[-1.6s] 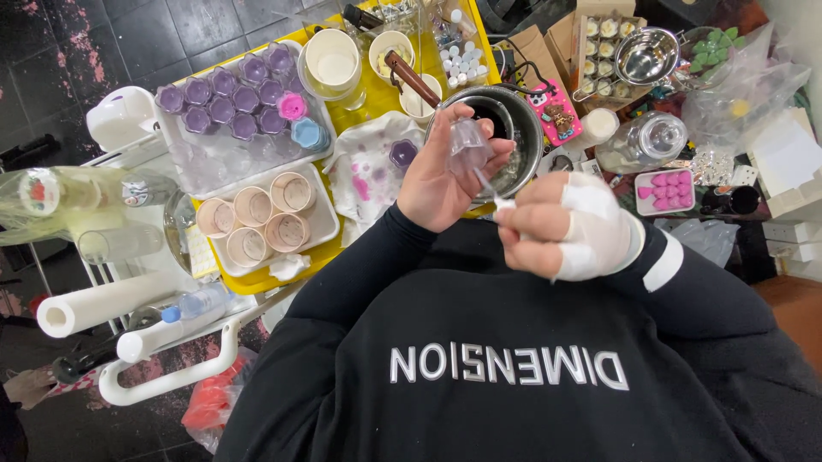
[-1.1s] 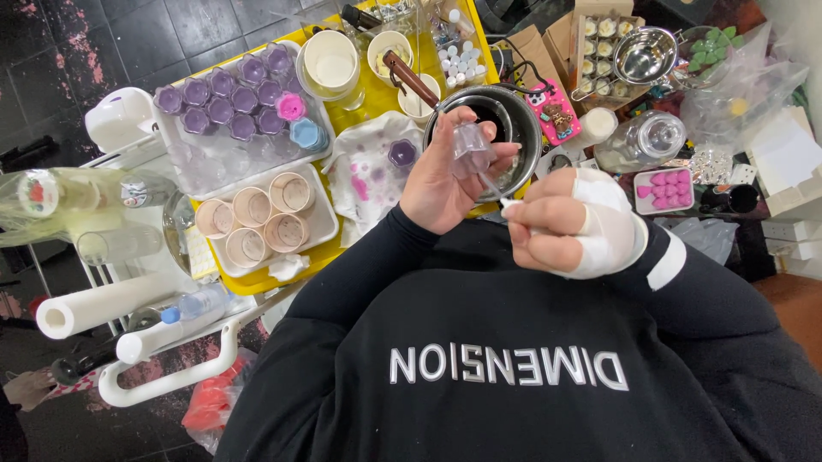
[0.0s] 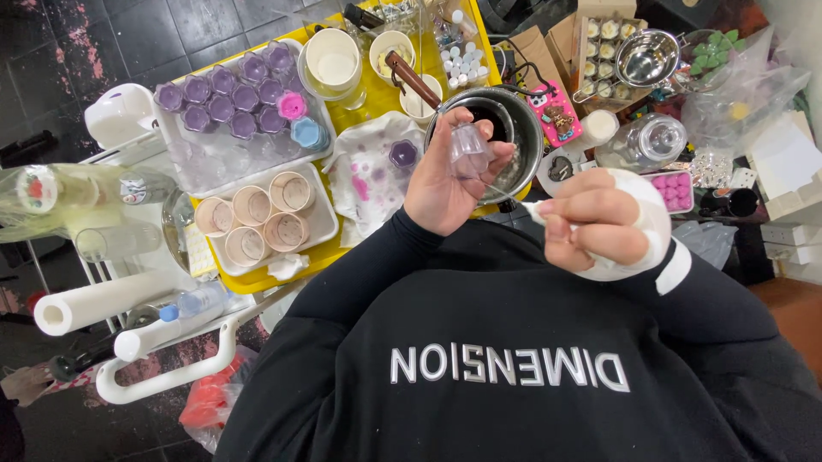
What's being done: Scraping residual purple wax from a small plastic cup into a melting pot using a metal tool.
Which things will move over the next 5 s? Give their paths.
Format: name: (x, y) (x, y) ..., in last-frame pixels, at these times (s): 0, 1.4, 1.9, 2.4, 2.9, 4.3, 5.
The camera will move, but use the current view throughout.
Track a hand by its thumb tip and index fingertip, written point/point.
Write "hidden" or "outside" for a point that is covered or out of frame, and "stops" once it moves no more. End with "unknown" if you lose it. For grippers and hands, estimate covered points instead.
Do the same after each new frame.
clear hexagonal plastic cup: (467, 151) (461, 150) (464, 149) (470, 142) (473, 147) (470, 152) (484, 159)
metal tool with white wrapped handle: (533, 209) (532, 210) (526, 205) (541, 181) (524, 209) (509, 199) (537, 193)
left hand: (438, 125)/(466, 120) (422, 120)/(456, 119) (426, 122)/(461, 119) (440, 122)/(468, 101) (444, 124)/(470, 108) (456, 128)/(473, 119) (469, 137)/(483, 127)
right hand: (547, 209)/(581, 229) (550, 210)/(589, 230) (537, 204)/(572, 222) (551, 190)/(590, 200) (524, 230)/(550, 249) (505, 226)/(524, 239) (541, 198)/(564, 222)

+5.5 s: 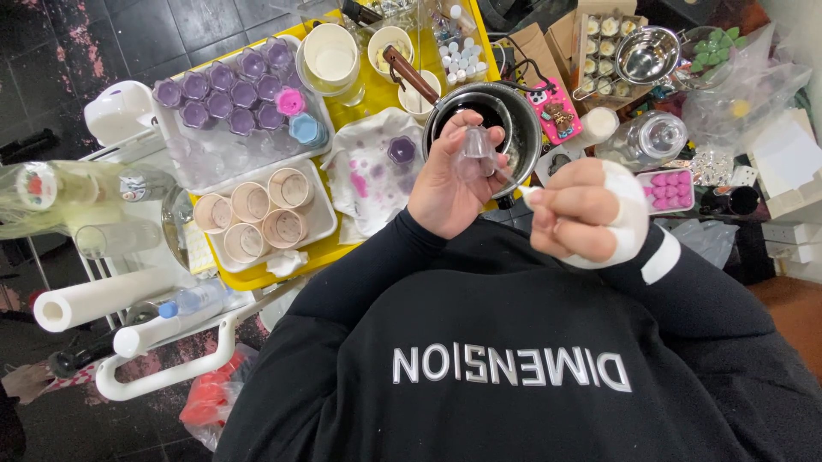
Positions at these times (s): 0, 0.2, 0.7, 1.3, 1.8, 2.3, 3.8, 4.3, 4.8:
metal tool with white wrapped handle: (527, 193) (524, 207) (509, 221) (520, 229) (531, 220) (532, 213) (517, 214) (522, 213) (526, 213)
left hand: (458, 133)/(472, 122) (453, 130)/(467, 121) (466, 129)/(483, 123) (472, 133)/(488, 128) (462, 128)/(479, 123) stops
right hand: (535, 199)/(560, 222) (532, 209)/(563, 232) (504, 242)/(515, 264) (516, 243)/(536, 270) (535, 231)/(561, 255) (536, 220)/(561, 245) (510, 224)/(530, 246) (524, 220)/(545, 242) (528, 220)/(551, 239)

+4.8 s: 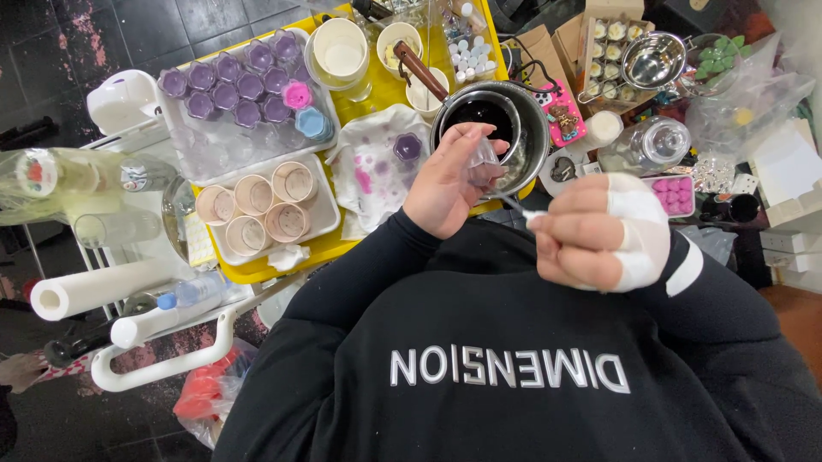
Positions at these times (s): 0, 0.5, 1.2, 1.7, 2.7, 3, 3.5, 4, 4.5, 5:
clear hexagonal plastic cup: (483, 164) (481, 152) (480, 157) (481, 157) (483, 144) (486, 147) (452, 149) (388, 172) (354, 191) (313, 181)
metal tool with white wrapped handle: (532, 217) (543, 205) (536, 219) (538, 208) (584, 172) (581, 166) (644, 169) (529, 142) (487, 154) (490, 148)
left hand: (469, 133)/(485, 131) (459, 121)/(487, 108) (465, 131)/(479, 123) (467, 131)/(485, 122) (450, 128)/(474, 119) (455, 130)/(475, 122) (413, 122)/(462, 112) (396, 210)/(372, 143) (375, 209)/(356, 168) (337, 189)/(305, 162)
right hand: (534, 224)/(556, 244) (560, 209)/(589, 233) (540, 225)/(566, 243) (546, 212)/(573, 234) (623, 143)/(652, 155) (617, 134)/(648, 147) (706, 129)/(738, 140) (525, 138)/(546, 135) (483, 157)/(500, 149) (484, 158)/(493, 151)

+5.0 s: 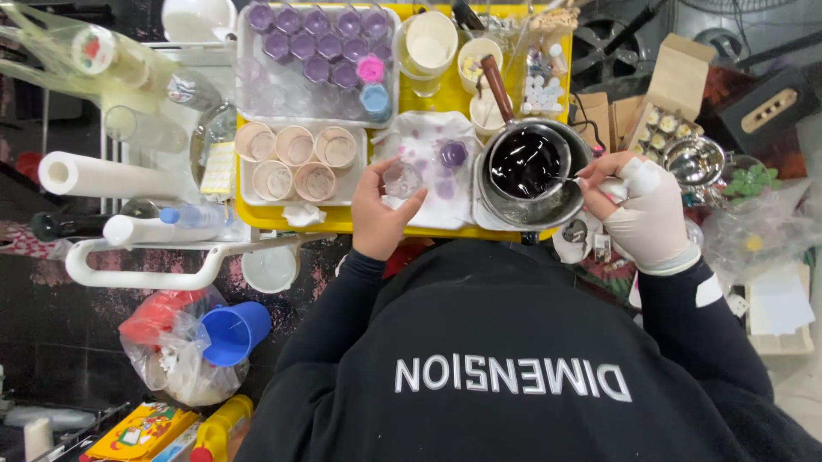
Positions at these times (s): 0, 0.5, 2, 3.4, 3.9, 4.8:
clear hexagonal plastic cup: (401, 180) (297, 109) hidden hidden hidden hidden
metal tool with white wrapped handle: (588, 182) (585, 168) (631, 142) (617, 165) (659, 145) (645, 168)
hexagonal cup with purple wax: (452, 155) (452, 155) (452, 155) (498, 168) (499, 164) (553, 162)
left hand: (422, 192)/(397, 161) (318, 118)/(287, 91) (482, 170)/(470, 128) (511, 194)/(505, 149) (515, 185)/(503, 146) (570, 184)/(552, 145)
right hand: (579, 190)/(592, 186) (572, 173)/(586, 173) (624, 139)/(634, 138) (617, 169)/(630, 160) (695, 138)/(711, 136) (671, 173)/(710, 168)

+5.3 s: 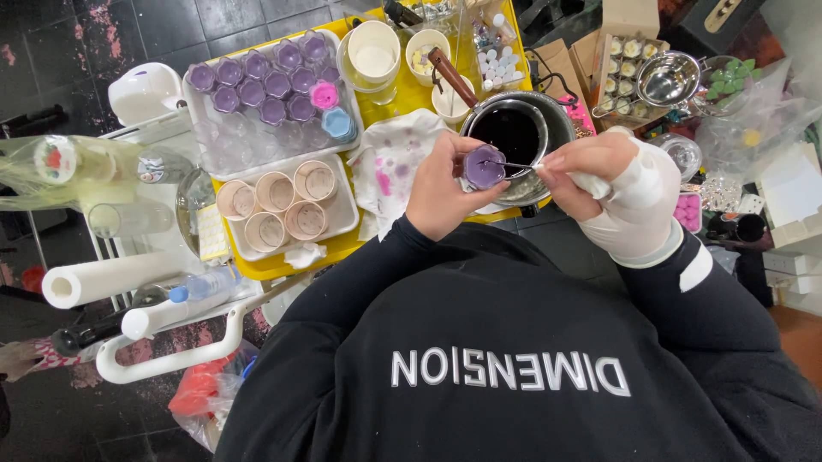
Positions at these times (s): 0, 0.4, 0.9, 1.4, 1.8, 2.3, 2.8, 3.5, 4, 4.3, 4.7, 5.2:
metal tool with white wrapped handle: (545, 169) (544, 166) (536, 166) (556, 158) (553, 157) (548, 158) (536, 181) (511, 201) (526, 199) (543, 194) (534, 200) (530, 196)
hexagonal cup with purple wax: (484, 167) (480, 166) (482, 161) (480, 161) (477, 160) (476, 161) (469, 157) (465, 153) (473, 158) (473, 164) (474, 171) (475, 173)
left hand: (505, 185)/(479, 148) (507, 183)/(478, 144) (509, 174)/(475, 142) (508, 172)/(474, 143) (507, 169)/(472, 142) (505, 171)/(470, 144) (497, 163)/(463, 133) (497, 159)/(460, 131) (500, 170)/(471, 134) (494, 182)/(484, 133) (491, 188)/(480, 145) (491, 189)/(477, 148)
right hand: (540, 171)/(561, 163) (538, 164)/(552, 153) (525, 163)/(546, 156) (584, 134)/(593, 143) (592, 125)/(597, 138) (581, 131)/(589, 143) (562, 190)/(576, 187) (500, 238)/(520, 228) (521, 250)/(548, 234) (543, 250)/(575, 230) (532, 258)/(562, 241) (525, 246)/(553, 228)

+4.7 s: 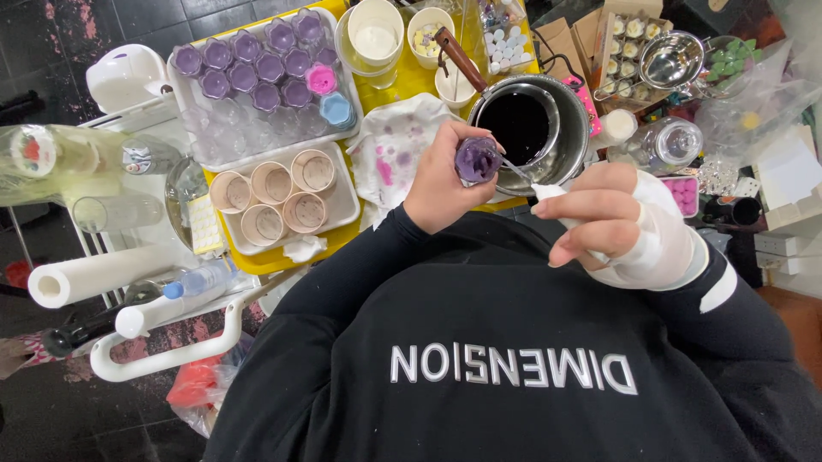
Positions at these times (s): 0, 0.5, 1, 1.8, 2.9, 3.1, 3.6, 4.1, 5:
metal tool with white wrapped handle: (543, 191) (539, 187) (545, 184) (563, 159) (584, 136) (595, 132) (568, 131) (552, 137) (575, 129)
hexagonal cup with purple wax: (478, 160) (479, 163) (480, 161) (482, 160) (480, 153) (479, 151) (452, 152) (453, 166) (446, 164)
left hand: (494, 178)/(484, 134) (495, 179)/(481, 137) (497, 179)/(482, 137) (496, 176)/(482, 136) (501, 167)/(481, 128) (498, 165)/(478, 124) (474, 163)/(448, 130) (474, 176)/(452, 143) (471, 181)/(446, 144)
right hand: (541, 251)/(573, 234) (533, 239)/(564, 221) (533, 210)/(565, 198) (601, 145)/(619, 147) (653, 103)/(655, 119) (670, 100)/(668, 112) (582, 114)/(606, 113) (563, 127)/(581, 111) (594, 128)/(620, 103)

